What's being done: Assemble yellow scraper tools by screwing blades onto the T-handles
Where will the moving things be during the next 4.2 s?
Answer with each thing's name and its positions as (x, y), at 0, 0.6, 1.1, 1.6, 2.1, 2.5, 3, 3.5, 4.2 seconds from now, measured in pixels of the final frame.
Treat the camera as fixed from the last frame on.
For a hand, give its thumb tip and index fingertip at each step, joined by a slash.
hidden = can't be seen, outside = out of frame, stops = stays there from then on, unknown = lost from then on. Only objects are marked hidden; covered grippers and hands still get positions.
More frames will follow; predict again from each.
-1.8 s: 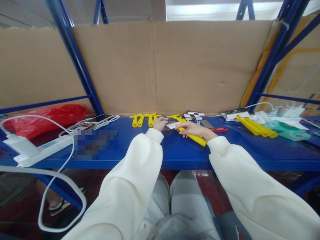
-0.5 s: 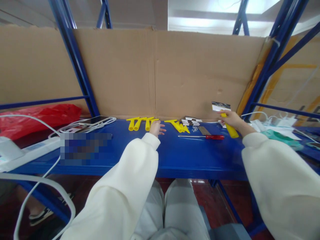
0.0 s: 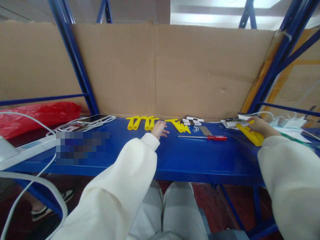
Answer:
yellow scraper with card blade cover: (251, 123) (247, 127) (252, 129) stops
left hand: (165, 123)/(166, 121) (167, 124)/(168, 123) (168, 126)/(170, 126) (163, 127)/(166, 126) (155, 129)/(153, 125) (161, 128)/(161, 122) (169, 135)/(173, 127) (170, 134)/(174, 129) (166, 128)/(166, 130)
right hand: (249, 127)/(246, 122) (244, 130)/(239, 126) (235, 125)/(232, 123) (202, 121)/(199, 119) (201, 128)/(198, 127) (190, 131)/(186, 128) (179, 135)/(173, 131) (178, 136)/(171, 132) (183, 134)/(179, 131)

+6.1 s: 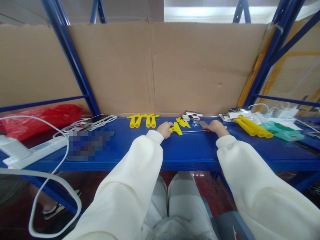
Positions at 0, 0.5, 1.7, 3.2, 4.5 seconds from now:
metal scraper blade: hidden hidden (205, 123) (177, 120) (179, 123)
right hand: (204, 127)/(208, 127) (204, 127)/(210, 126) (207, 122)/(209, 123) (180, 126)/(181, 128) (179, 127)/(180, 129)

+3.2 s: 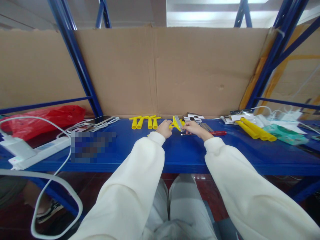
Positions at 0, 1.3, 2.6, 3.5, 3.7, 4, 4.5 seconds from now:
metal scraper blade: (178, 122) (180, 125) (180, 127) stops
small yellow clamp plate: hidden hidden (187, 125) (189, 124) (191, 123) stops
left hand: (170, 129)/(173, 125) (172, 131)/(179, 126) stops
right hand: (181, 128)/(183, 130) (180, 129)/(182, 131) (191, 127)/(190, 128) (193, 127)/(194, 126) (196, 121)/(195, 122) (195, 116)/(194, 118) (193, 121)/(193, 122)

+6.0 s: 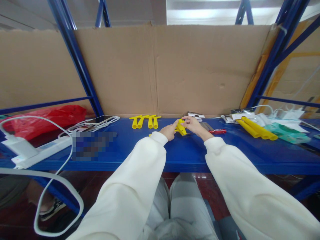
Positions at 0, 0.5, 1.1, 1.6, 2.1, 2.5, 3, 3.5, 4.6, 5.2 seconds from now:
right hand: (179, 124)/(180, 119) (179, 124)/(180, 120) (179, 124)/(180, 120) (181, 125)/(181, 122) (180, 124)/(182, 122) (181, 125)/(182, 125) (179, 125)/(180, 125) (178, 127)/(179, 127) (180, 123)/(176, 123) (179, 125)/(177, 126)

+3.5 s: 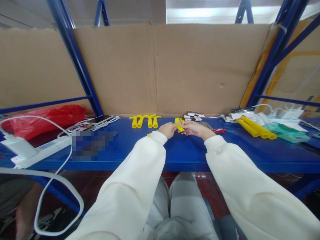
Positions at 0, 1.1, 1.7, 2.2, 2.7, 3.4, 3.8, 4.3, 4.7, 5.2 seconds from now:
right hand: (178, 127)/(179, 127) (179, 122)/(176, 122) (179, 124)/(177, 126) (196, 125)/(191, 122) (196, 125)/(194, 124) (198, 127)/(194, 128) (197, 127)/(195, 128) (196, 128)/(197, 127) (197, 128)/(195, 128) (178, 125)/(180, 127)

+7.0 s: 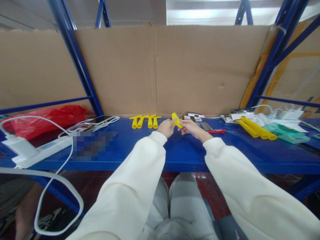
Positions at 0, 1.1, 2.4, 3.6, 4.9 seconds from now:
left hand: (173, 125)/(176, 119) (172, 127)/(179, 122) (174, 129)/(180, 122) (176, 131)/(184, 126) (179, 127)/(177, 118)
right hand: (176, 123)/(178, 125) (178, 126)/(180, 126) (178, 123)/(178, 125) (182, 124)/(183, 124) (197, 125)/(193, 123)

